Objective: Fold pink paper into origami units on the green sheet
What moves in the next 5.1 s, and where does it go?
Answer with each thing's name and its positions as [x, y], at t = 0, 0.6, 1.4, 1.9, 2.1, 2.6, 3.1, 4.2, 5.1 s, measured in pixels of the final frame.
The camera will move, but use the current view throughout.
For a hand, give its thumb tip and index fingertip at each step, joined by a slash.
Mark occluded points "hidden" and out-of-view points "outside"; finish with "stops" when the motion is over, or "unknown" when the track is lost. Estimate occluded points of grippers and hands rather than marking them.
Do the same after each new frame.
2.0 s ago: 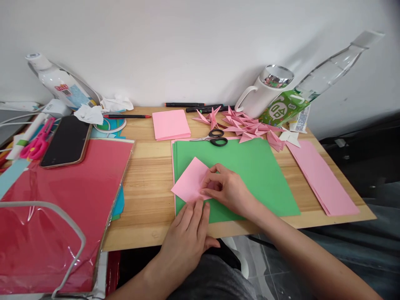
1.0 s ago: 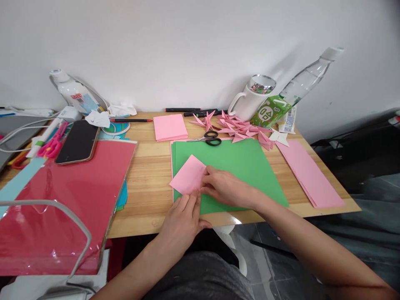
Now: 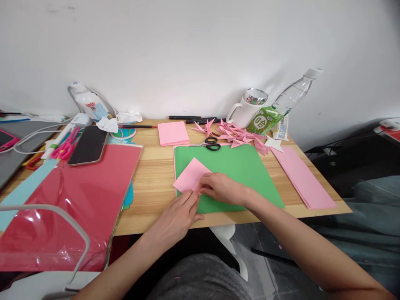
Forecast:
left hand: [206, 218]/[203, 199] [186, 214]/[188, 206] [196, 198]/[197, 191] [198, 201]/[193, 188] [193, 197]/[194, 188] [190, 196]/[194, 188] [191, 197]/[195, 188] [187, 196]/[195, 189] [188, 195]/[192, 185]
right hand: [201, 191]/[202, 194] [202, 191]/[204, 195] [218, 191]/[205, 190] [210, 197]/[205, 198] [205, 189]/[203, 192] [200, 179]/[201, 181] [205, 192]/[198, 187] [200, 208]/[193, 191] [200, 207]/[192, 190]

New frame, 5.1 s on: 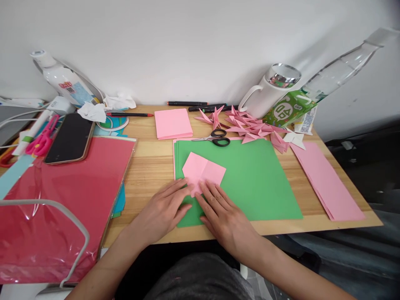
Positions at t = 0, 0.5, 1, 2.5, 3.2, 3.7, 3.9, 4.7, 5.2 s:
pink origami paper square: [202, 175] [202, 175] [203, 175] [202, 177] [203, 182] [204, 187] [203, 185] [202, 181] [201, 181]
left hand: [189, 204]/[195, 193] [194, 206]/[192, 203] [197, 205]/[193, 205] [199, 209]/[191, 205] [195, 206]/[196, 195] [193, 201]/[197, 189] [195, 202]/[197, 192] [197, 199]/[197, 195] [192, 198]/[199, 192]
right hand: [203, 216]/[194, 197] [203, 215]/[194, 196] [208, 213]/[195, 198] [235, 196]/[215, 191] [233, 198]/[213, 191] [215, 208]/[204, 204] [212, 199]/[208, 199] [207, 188]/[204, 190] [206, 187]/[203, 189]

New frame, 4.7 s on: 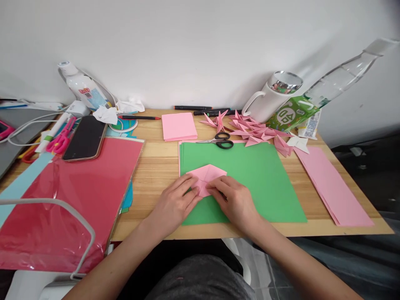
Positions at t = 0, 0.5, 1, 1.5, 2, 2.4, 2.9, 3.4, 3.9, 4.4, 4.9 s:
right hand: [211, 187]/[208, 190] [210, 187]/[207, 189] [211, 187]/[208, 189] [210, 186]/[209, 189] [211, 185]/[209, 188] [211, 185]/[209, 189] [212, 190]/[208, 190] [212, 192]/[205, 188] [211, 195]/[206, 187] [208, 202]/[206, 203] [223, 196]/[221, 202]

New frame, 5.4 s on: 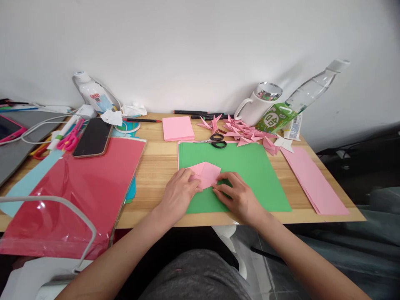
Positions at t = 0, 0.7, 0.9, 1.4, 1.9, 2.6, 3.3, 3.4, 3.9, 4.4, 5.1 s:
left hand: [202, 187]/[201, 186] [194, 191]/[198, 188] [189, 188]/[195, 185] [192, 187]/[195, 190] [193, 185]/[197, 189] [199, 187]/[202, 188] [199, 187]/[203, 189] [199, 188]/[203, 188] [199, 188]/[204, 188] [195, 186]/[204, 189] [196, 186]/[202, 191]
right hand: [217, 190]/[214, 192] [217, 183]/[215, 181] [216, 188]/[211, 186] [214, 196]/[207, 201] [206, 183]/[205, 187] [206, 186]/[200, 183] [212, 208]/[199, 195] [207, 212]/[199, 198] [205, 208]/[196, 191] [205, 211]/[192, 192] [200, 205]/[195, 190]

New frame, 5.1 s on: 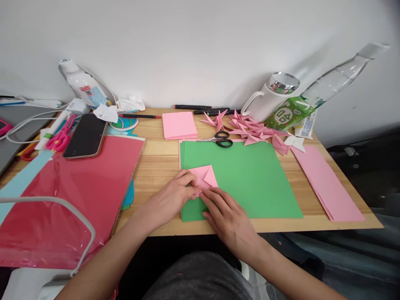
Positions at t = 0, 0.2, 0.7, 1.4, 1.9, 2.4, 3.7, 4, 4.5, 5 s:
left hand: [200, 191]/[206, 197] [203, 195]/[206, 197] [203, 193]/[210, 194] [202, 194]/[207, 196] [201, 194]/[206, 197] [203, 193]/[205, 198] [192, 212]/[190, 205] [197, 203]/[201, 195] [196, 199]/[207, 191] [195, 202]/[204, 198]
right hand: [204, 212]/[199, 195] [206, 211]/[200, 196] [207, 211]/[199, 198] [212, 212]/[201, 196] [214, 212]/[201, 196] [218, 207]/[207, 198] [224, 207]/[213, 198] [230, 202]/[223, 185] [235, 199]/[225, 183] [228, 208]/[209, 203]

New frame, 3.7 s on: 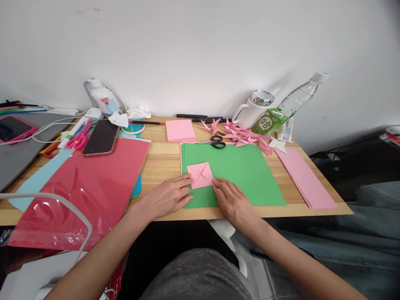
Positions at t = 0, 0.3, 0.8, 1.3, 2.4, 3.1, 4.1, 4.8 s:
left hand: [192, 197]/[190, 195] [196, 190]/[199, 185] [196, 189]/[205, 183] [194, 191]/[202, 189] [196, 198]/[209, 193] [197, 199]/[210, 193] [195, 197]/[201, 192] [197, 195]/[203, 188]
right hand: [219, 195]/[210, 189] [224, 191]/[218, 175] [228, 188]/[219, 174] [222, 196]/[207, 192] [207, 177]/[207, 179] [207, 177]/[207, 179] [217, 187]/[207, 185] [210, 201]/[204, 194]

